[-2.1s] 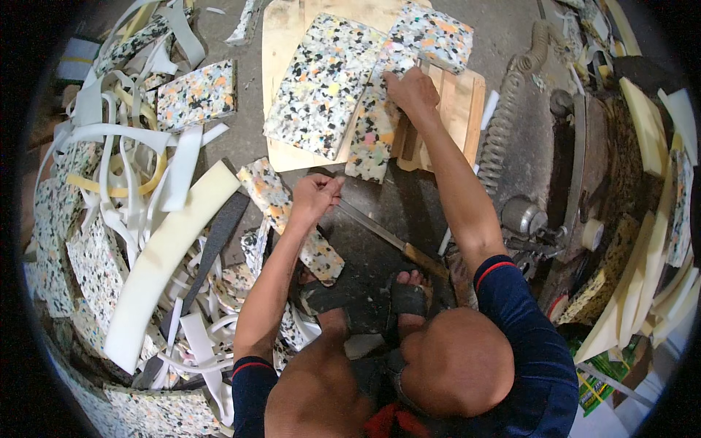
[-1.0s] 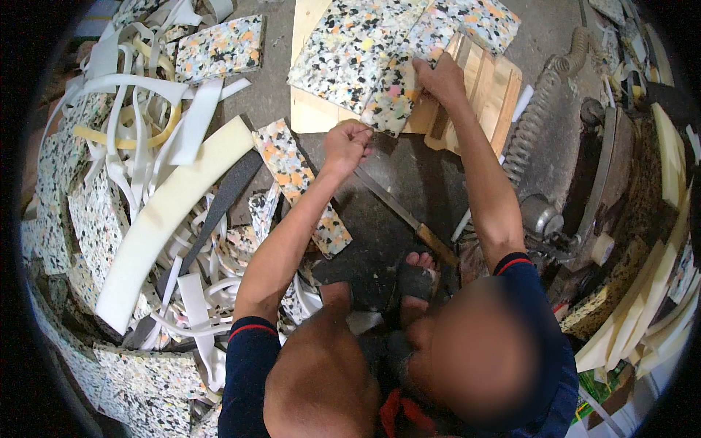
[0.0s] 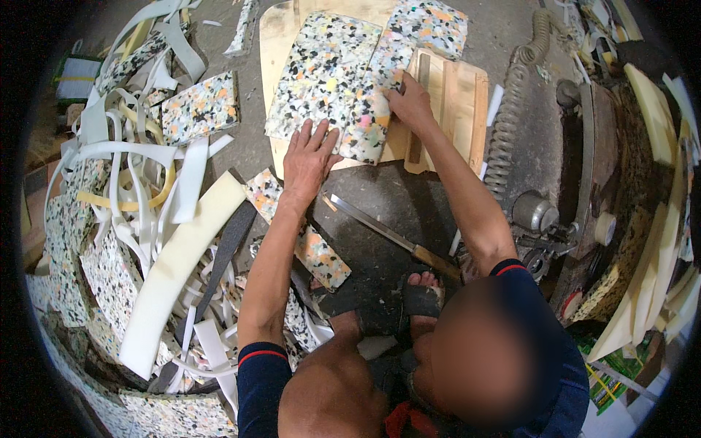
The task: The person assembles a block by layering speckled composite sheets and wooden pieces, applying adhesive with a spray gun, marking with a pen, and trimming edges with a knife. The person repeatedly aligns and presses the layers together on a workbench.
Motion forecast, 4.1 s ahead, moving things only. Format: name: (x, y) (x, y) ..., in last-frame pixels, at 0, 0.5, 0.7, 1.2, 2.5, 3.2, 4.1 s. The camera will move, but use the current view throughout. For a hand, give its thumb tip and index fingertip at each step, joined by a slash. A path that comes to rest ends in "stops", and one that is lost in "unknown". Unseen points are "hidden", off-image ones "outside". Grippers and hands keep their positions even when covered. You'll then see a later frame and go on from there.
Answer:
large speckled foam slab: (323, 77) (319, 84) (319, 84) (319, 79) (297, 65) (293, 52) hidden
speckled foam strip with pink spot: (375, 104) (375, 103) (374, 104) (392, 80) (353, 87) (336, 99) (255, 135)
square speckled foam offcut: (435, 26) (440, 36) (439, 37) (435, 31) (412, 58) (401, 61) (374, 93)
wooden panel with three slats: (447, 115) (447, 115) (447, 115) (440, 118) (488, 110) stops
long knife with wooden handle: (399, 240) (399, 240) (399, 240) (399, 240) (395, 237) (395, 237) (425, 102)
left hand: (338, 156)/(334, 130) (337, 155)/(335, 129) (343, 163)/(331, 128) (379, 141)/(354, 99) (351, 117)/(326, 80) (342, 88)/(321, 73) (319, 102)/(299, 82)
right hand: (385, 90)/(396, 75) (378, 92)/(393, 75) (383, 100)/(399, 81) (467, 136)/(482, 127) (440, 278)/(444, 262) (432, 262)/(438, 253) (436, 176)/(445, 155)

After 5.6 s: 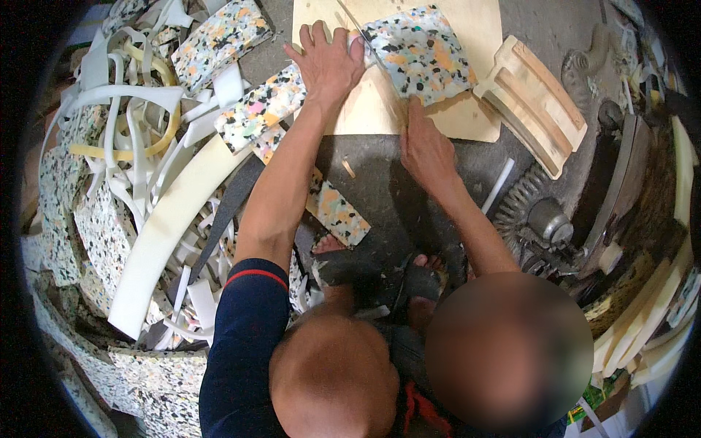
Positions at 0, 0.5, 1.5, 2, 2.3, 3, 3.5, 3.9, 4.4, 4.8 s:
large speckled foam slab: hidden hidden hidden outside outside outside (261, 64) (263, 122) (243, 88) (245, 88)
speckled foam strip with pink spot: (279, 96) (279, 98) (280, 100) (305, 102) stops
square speckled foam offcut: (419, 55) (419, 55) (419, 55) (432, 69) hidden hidden hidden hidden hidden hidden
wooden panel with three slats: (531, 105) (531, 105) (531, 105) (531, 105) (531, 105) (536, 105) (429, 155) (328, 232) stops
long knife with wooden handle: (386, 74) (389, 79) (416, 160) (428, 198) (448, 249) stops
left hand: (358, 43)/(341, 33) (356, 41)/(341, 31) (347, 49)/(328, 41) (412, 55)/(379, 24) (132, 3)/(134, 4) outside (187, 135)/(161, 117) (251, 167)/(207, 139) (204, 141)/(180, 125) (202, 141)/(178, 118)
right hand: (405, 130)/(417, 97) (406, 133)/(417, 100) (430, 198)/(441, 163) (450, 223)/(461, 207) (492, 179)/(501, 174) (543, 136)/(529, 135) (483, 182)/(468, 182) (359, 254)/(362, 255) (531, 240)/(549, 245) (560, 233)/(552, 231)

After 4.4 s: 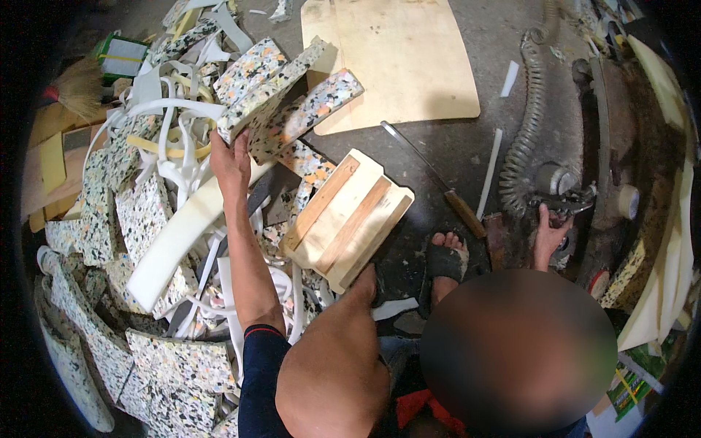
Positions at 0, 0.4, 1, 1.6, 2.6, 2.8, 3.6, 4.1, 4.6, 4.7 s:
large speckled foam slab: (274, 90) (277, 79) (303, 81) (365, 78) (362, 81) (359, 81) (362, 82) (358, 81) stops
metal spray gun: (561, 191) (562, 187) (444, 153) (431, 172) (453, 156) (455, 154) (468, 127) (465, 116) (466, 112) (465, 109)
left hand: (244, 134)/(225, 123) (244, 125)/(228, 107) (267, 137)/(248, 114) (319, 124)/(313, 95) (311, 128)/(303, 103) (302, 131)/(296, 101) (297, 134)/(295, 108) (293, 137)/(287, 108) (289, 133)/(279, 109) (289, 135)/(280, 110)
right hand: (544, 207)/(567, 213) (570, 192)/(564, 198) (476, 163)/(460, 144) (454, 170)/(438, 160) (470, 135)/(461, 155) (470, 126)/(463, 149) (473, 93)/(470, 117) (465, 85)/(464, 99) stops

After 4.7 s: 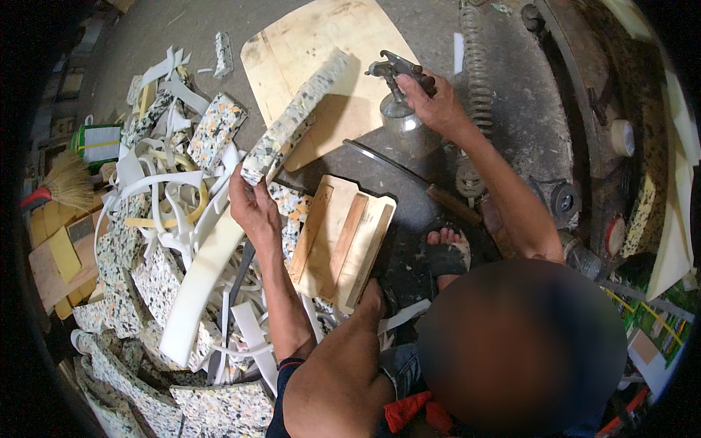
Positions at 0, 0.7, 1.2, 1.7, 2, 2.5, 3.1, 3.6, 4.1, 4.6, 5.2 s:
large speckled foam slab: (296, 113) (228, 124) (172, 149) (256, 89) (306, 64) (300, 81) (300, 81) (303, 68) (297, 78) (297, 79) (292, 83)
speckled foam strip with pink spot: (230, 203) (230, 203) (230, 203) (248, 146) (260, 150) (295, 126) (297, 110) (322, 81) (340, 68) (341, 64) (323, 75)
metal spray gun: (405, 106) (527, 120) (556, 134) (545, 135) stops
left hand: (256, 184)/(241, 165) (206, 191)/(196, 186) (184, 155)/(172, 155) (225, 53)/(211, 39) (252, 85)/(253, 65) (255, 137)/(242, 128) (311, 150)/(303, 154) (299, 97)/(294, 88) (343, 66)/(355, 49) (342, 68)/(355, 49) (323, 58)/(318, 45)
right hand: (396, 78)/(406, 90) (560, 116)/(553, 109) (567, 154)/(573, 157) (312, 130)/(330, 108) (315, 142)/(326, 130) (401, 116)/(395, 106) (395, 77)/(398, 71) (384, 80)/(394, 75) (377, 76)/(385, 72) (375, 72)/(383, 69) (372, 78)/(383, 78)

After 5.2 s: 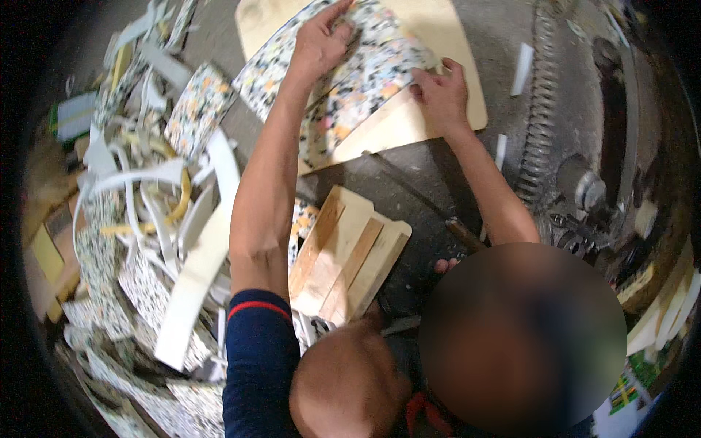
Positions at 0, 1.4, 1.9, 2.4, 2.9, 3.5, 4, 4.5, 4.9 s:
large speckled foam slab: (301, 55) (325, 72) (338, 55) (335, 48) (333, 62) (362, 94) (361, 93) (362, 62) (344, 63)
speckled foam strip with pink spot: (367, 96) (383, 90) (393, 75) (397, 77) outside (335, 84) (419, 125) hidden (400, 68)
left hand: (351, 32)/(346, 12) (324, 118)/(334, 96) (342, 124)/(328, 92) (341, 74)/(302, 52) (276, 90)/(262, 78) (323, 111)/(289, 69) (313, 128)/(296, 94) (267, 131)/(238, 93) (346, 135)/(341, 113)
right hand: (411, 72)/(422, 71) (381, 123)/(400, 109) (375, 113)/(396, 100) (390, 85)/(409, 83) (414, 59)/(420, 47) (395, 104)/(425, 44) (392, 109)/(415, 61) (436, 87)/(469, 19) (440, 110)/(446, 91)

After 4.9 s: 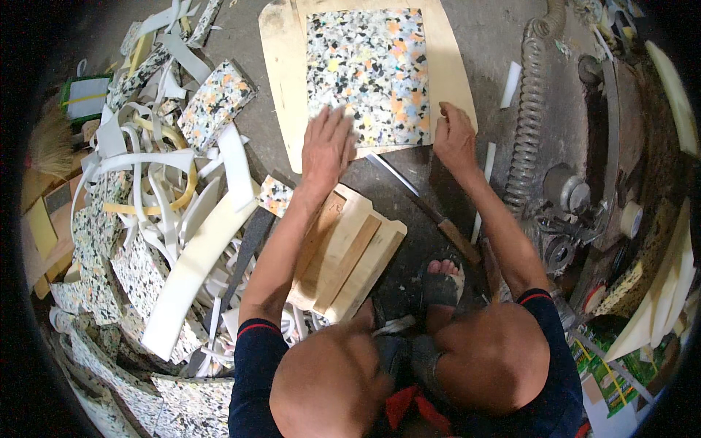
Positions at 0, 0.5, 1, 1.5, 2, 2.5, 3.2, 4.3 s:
large speckled foam slab: (350, 77) (352, 69) (354, 94) (354, 122) (348, 100) stops
wooden panel with three slats: (347, 254) (347, 254) (347, 254) (347, 254) (347, 254) (347, 254) (333, 234) (311, 75)
long knife with wooden handle: (429, 210) (429, 210) (429, 210) (429, 210) (429, 210) (429, 210) (477, 210) (492, 161)
orange-speckled foam strip: (276, 196) (276, 196) (276, 196) (276, 196) (276, 196) hidden hidden (317, 188)
left hand: (352, 138)/(348, 118) (370, 106)/(353, 77) (367, 35)/(359, 14) (367, 41)/(363, 19) (340, 78)/(319, 54) (318, 164)/(305, 162) (294, 259)/(267, 241) (278, 76)/(266, 82)
right hand: (436, 120)/(443, 104) (404, 111)/(414, 101) (418, 26)/(432, 25) (386, 30)/(398, 28) (421, 110)/(439, 97) (450, 191)/(459, 175) (468, 240)/(480, 230) (382, 206)/(371, 173)

